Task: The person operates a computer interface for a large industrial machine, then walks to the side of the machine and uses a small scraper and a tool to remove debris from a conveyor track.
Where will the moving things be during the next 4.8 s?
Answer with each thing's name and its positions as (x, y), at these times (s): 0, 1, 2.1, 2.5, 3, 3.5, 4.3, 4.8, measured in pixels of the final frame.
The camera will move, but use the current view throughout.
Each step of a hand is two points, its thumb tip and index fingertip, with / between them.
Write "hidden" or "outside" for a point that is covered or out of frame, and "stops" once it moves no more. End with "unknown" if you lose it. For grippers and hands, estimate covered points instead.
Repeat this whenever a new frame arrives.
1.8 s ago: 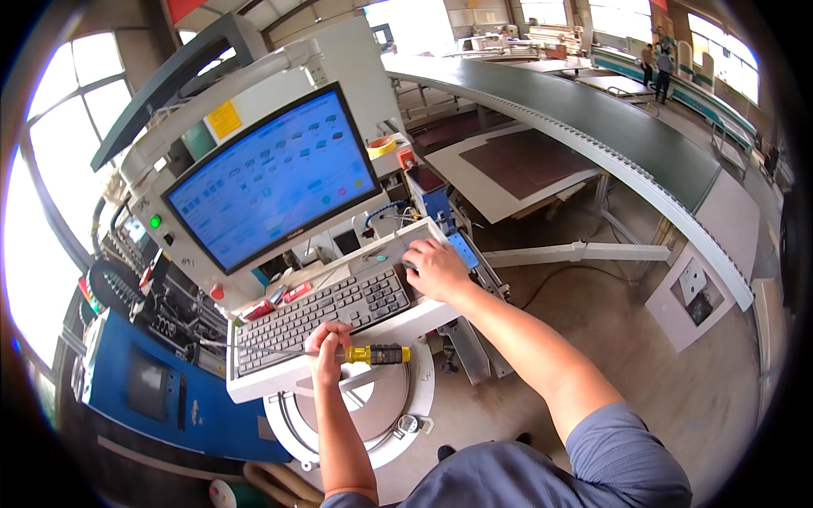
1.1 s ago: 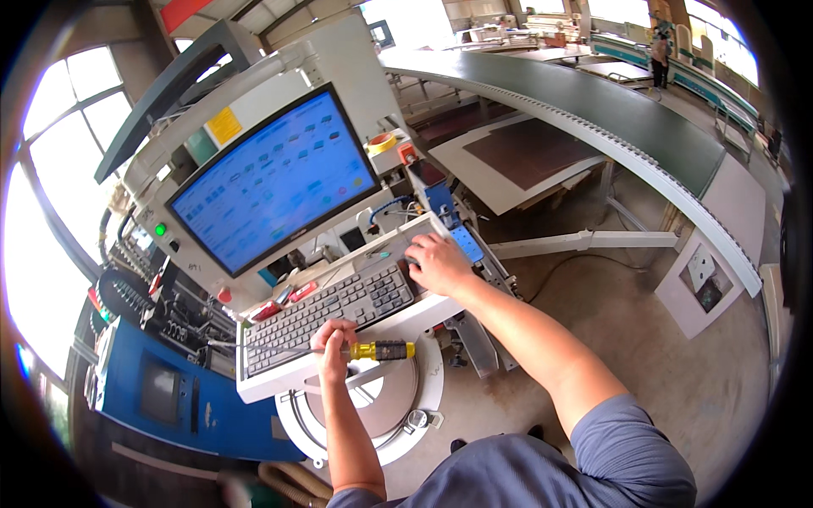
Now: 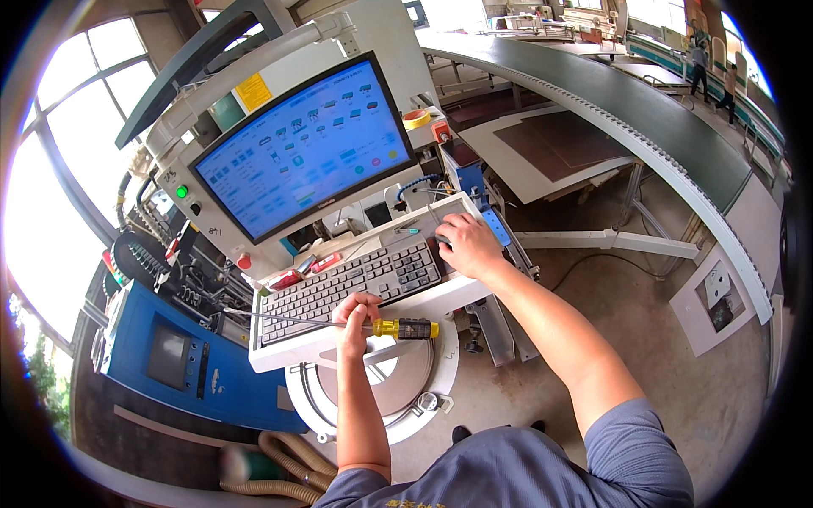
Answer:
long screwdriver with yellow and black handle: (340, 325) (394, 405) (441, 488) outside (460, 501) (540, 430) (609, 287) (579, 261)
black computer mouse: (446, 237) (421, 239) (436, 246) (446, 234) (453, 246) stops
left hand: (362, 304)/(377, 301) (416, 376)/(427, 380) (469, 460)/(478, 454) (417, 489)/(426, 482) (462, 501)/(465, 495) (544, 464)/(542, 469) (620, 304)/(625, 315) (600, 267)/(604, 276)
right hand: (443, 245)/(443, 233) (423, 249)/(423, 242) (435, 247)/(436, 235) (443, 239)/(442, 223) (510, 351)/(508, 330) (631, 461)/(629, 464) (723, 304)/(715, 314) (657, 181)/(656, 179)

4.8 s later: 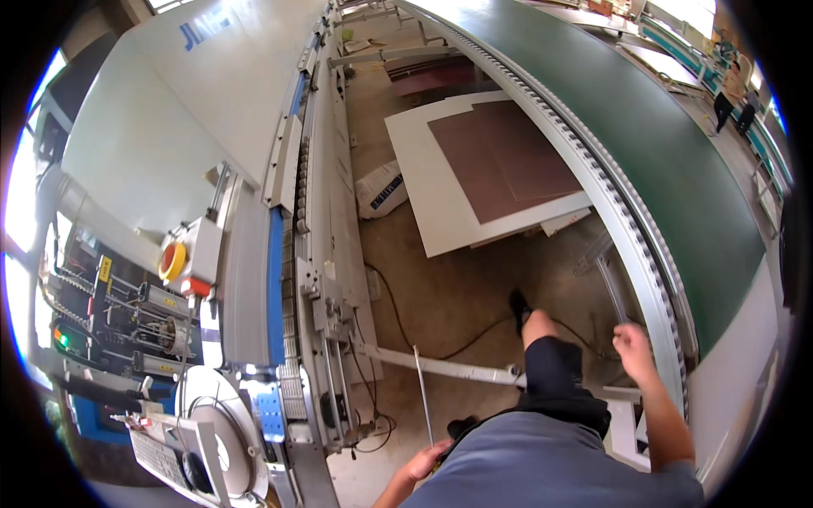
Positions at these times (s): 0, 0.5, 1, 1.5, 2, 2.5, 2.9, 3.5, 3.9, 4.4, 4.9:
long screwdriver with yellow and black handle: (427, 419) (466, 386) (517, 271) (441, 253) (458, 252) (478, 244) (474, 241) (465, 244) (441, 239) (421, 164) (412, 119)
left hand: (445, 444)/(456, 443) (501, 388)/(505, 393) (535, 254)/(534, 269) (449, 244)/(445, 258) (445, 251)/(439, 267) (463, 248)/(457, 262) (464, 232)/(458, 245) (445, 240)/(440, 250) (423, 236)/(417, 246) (411, 165)/(410, 173) (402, 122)/(404, 128)
right hand: (616, 339)/(619, 329) (589, 187)/(598, 170) (587, 181)/(597, 168) (587, 180)/(602, 172) (584, 187)/(599, 180) (584, 188)/(600, 182) (586, 188)/(601, 180) (590, 198)/(604, 188) (601, 210)/(614, 196) (560, 143)/(573, 122) (507, 86)/(509, 69)

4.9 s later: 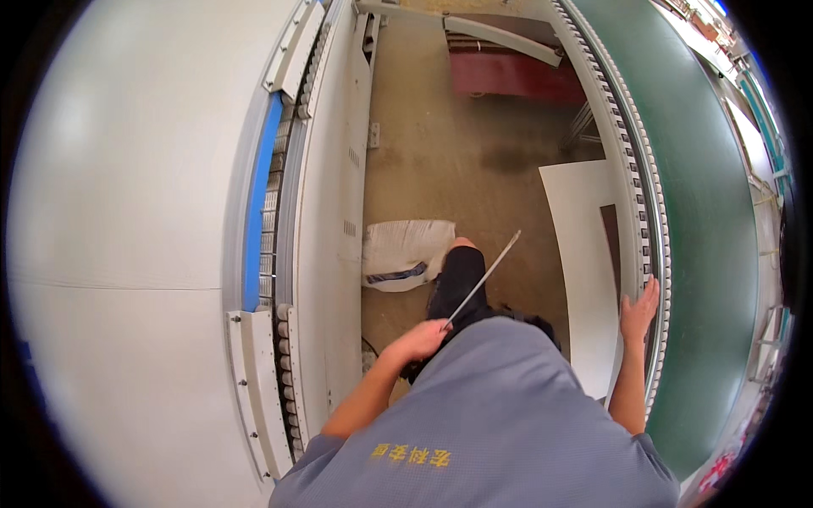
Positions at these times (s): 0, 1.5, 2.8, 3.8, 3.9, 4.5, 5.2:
long screwdriver with yellow and black handle: (466, 301) (446, 91) (453, 164) (382, 183) stops
brown edge-banding scraper strip: hidden hidden (415, 200) (340, 105) (346, 108) (338, 212) (320, 190)
right hand: (629, 298)/(652, 275) (467, 113)/(470, 117) (465, 148)/(463, 146) (363, 123)/(357, 123) (369, 124)/(366, 123) (352, 194)/(345, 191) (330, 171)/(322, 171)

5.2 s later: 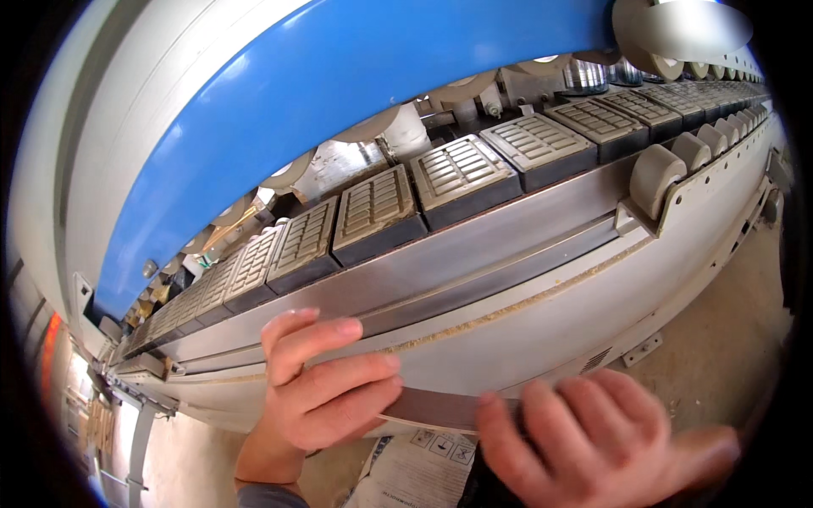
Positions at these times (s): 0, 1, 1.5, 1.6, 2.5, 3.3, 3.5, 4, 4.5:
brown edge-banding scraper strip: (438, 410) (497, 97) (520, 109) (523, 110) (520, 101) (513, 107) (512, 109) (506, 112) (503, 113)
left hand: (373, 383)/(373, 374) (307, 365)/(227, 297) (307, 363)/(228, 293) (307, 362)/(229, 292) (318, 367)/(231, 292) stops
right hand: (536, 409)/(524, 387) (564, 130)/(572, 115) (560, 132)/(571, 121) (563, 132)/(572, 121) (579, 104)/(584, 88) (580, 98)/(577, 78) (581, 96)/(574, 72) (575, 89)/(566, 65) (579, 99)/(566, 70)

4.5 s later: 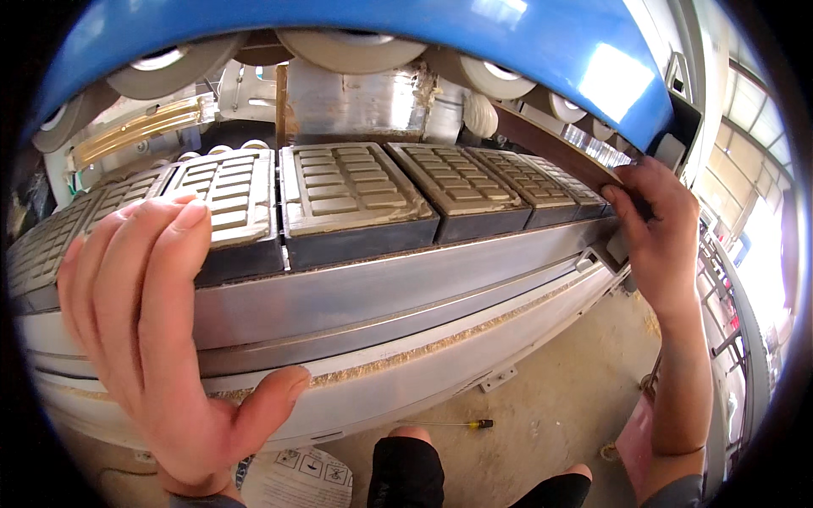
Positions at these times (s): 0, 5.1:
brown edge-banding scraper strip: (561, 152) (565, 444)
whitish lump of glue debris: (479, 116) (550, 433)
right hand: (629, 176)/(626, 154) (575, 448)/(572, 444)

